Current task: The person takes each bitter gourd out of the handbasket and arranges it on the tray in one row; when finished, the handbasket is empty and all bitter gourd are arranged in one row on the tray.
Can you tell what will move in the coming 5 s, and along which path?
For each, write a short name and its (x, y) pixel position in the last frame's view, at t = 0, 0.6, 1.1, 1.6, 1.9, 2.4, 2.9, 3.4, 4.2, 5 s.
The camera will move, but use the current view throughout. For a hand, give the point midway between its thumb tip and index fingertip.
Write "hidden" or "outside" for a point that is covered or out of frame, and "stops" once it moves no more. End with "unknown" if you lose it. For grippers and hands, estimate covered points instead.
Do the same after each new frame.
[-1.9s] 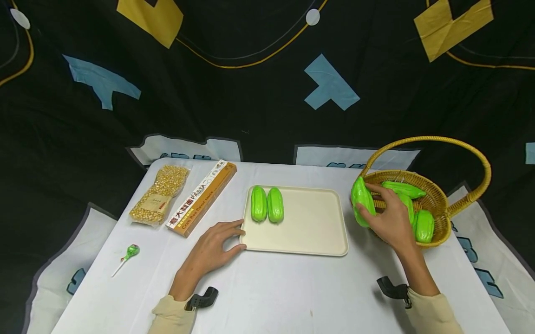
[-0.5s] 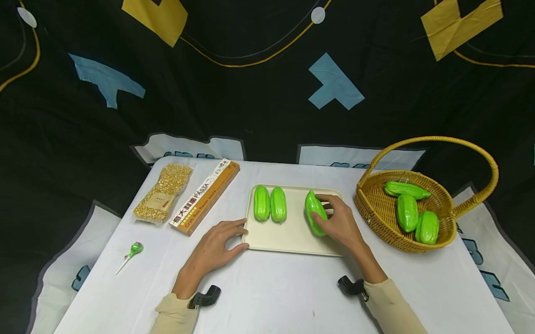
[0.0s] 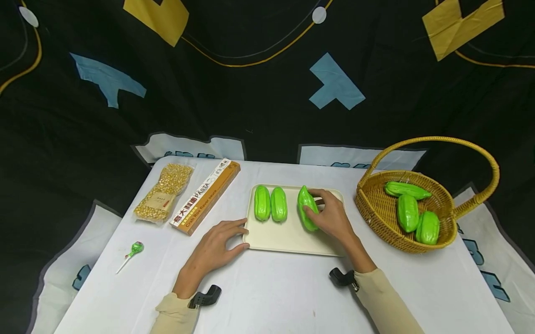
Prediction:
green bitter gourd: (308, 209) (301, 206) stops
right hand: (299, 199) (294, 196) (290, 194) (288, 194) (289, 194) (296, 194) (315, 192) (338, 190) (365, 190) (383, 196)

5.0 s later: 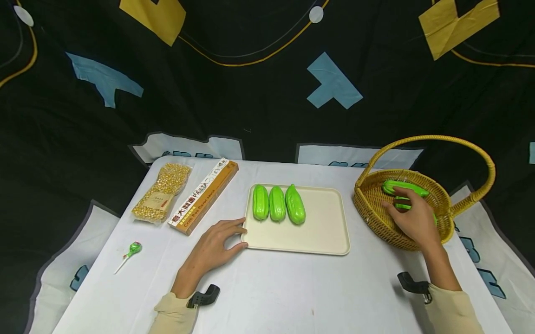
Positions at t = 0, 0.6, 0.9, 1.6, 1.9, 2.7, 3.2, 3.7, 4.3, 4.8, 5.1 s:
green bitter gourd: (402, 205) (404, 209) (403, 210) (399, 210) (397, 210) (396, 208) (399, 206) (399, 203) (391, 204) (377, 204) (366, 205)
right hand: (380, 195) (389, 199) (390, 199) (392, 201) (389, 202) (388, 201) (390, 199) (390, 196) (383, 196) (369, 197) (357, 199)

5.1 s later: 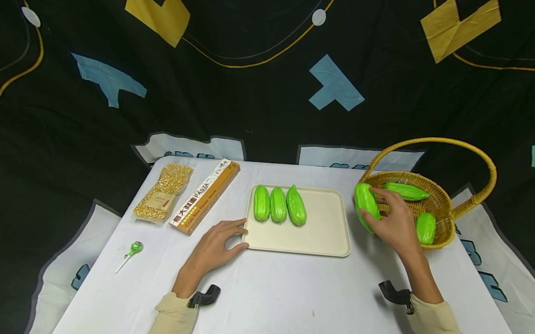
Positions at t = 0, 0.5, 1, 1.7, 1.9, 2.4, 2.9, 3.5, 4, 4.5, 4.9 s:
green bitter gourd: (367, 207) (349, 209) (334, 208) (318, 210) (314, 209) stops
right hand: (358, 201) (341, 203) (327, 202) (310, 202) (307, 202) (302, 202) (310, 200) (335, 195) (354, 194) (372, 196) (387, 203)

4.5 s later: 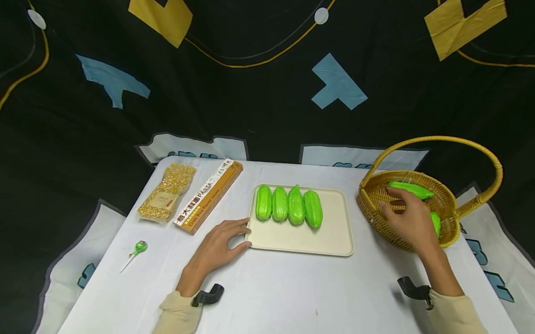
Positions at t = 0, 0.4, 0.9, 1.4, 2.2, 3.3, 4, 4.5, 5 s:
green bitter gourd: (435, 224) (435, 224) (435, 224) (423, 226) (422, 221) (416, 208) (396, 201) (372, 202) (354, 209)
right hand: (376, 196) (391, 202) (409, 207) (413, 212) (413, 216) (405, 205) (385, 198) (363, 200) (346, 207)

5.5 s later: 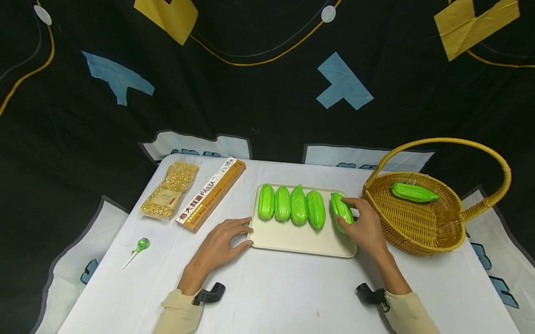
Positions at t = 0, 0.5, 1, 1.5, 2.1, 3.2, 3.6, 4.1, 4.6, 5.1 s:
green bitter gourd: (342, 213) (333, 212) stops
right hand: (333, 208) (325, 206) (323, 204) (327, 202) (344, 197) (384, 192) (398, 191) (406, 189) stops

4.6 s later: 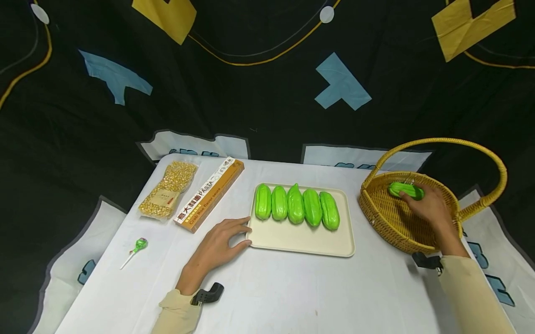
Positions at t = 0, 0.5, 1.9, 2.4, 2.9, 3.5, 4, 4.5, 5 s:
green bitter gourd: (407, 191) (405, 193) (399, 208) (398, 204) (398, 200) (392, 200) (375, 204) (360, 207) (353, 210)
right hand: (404, 187) (402, 187) (389, 198) (390, 194) (389, 188) (383, 191) (366, 196) (351, 201) (344, 203)

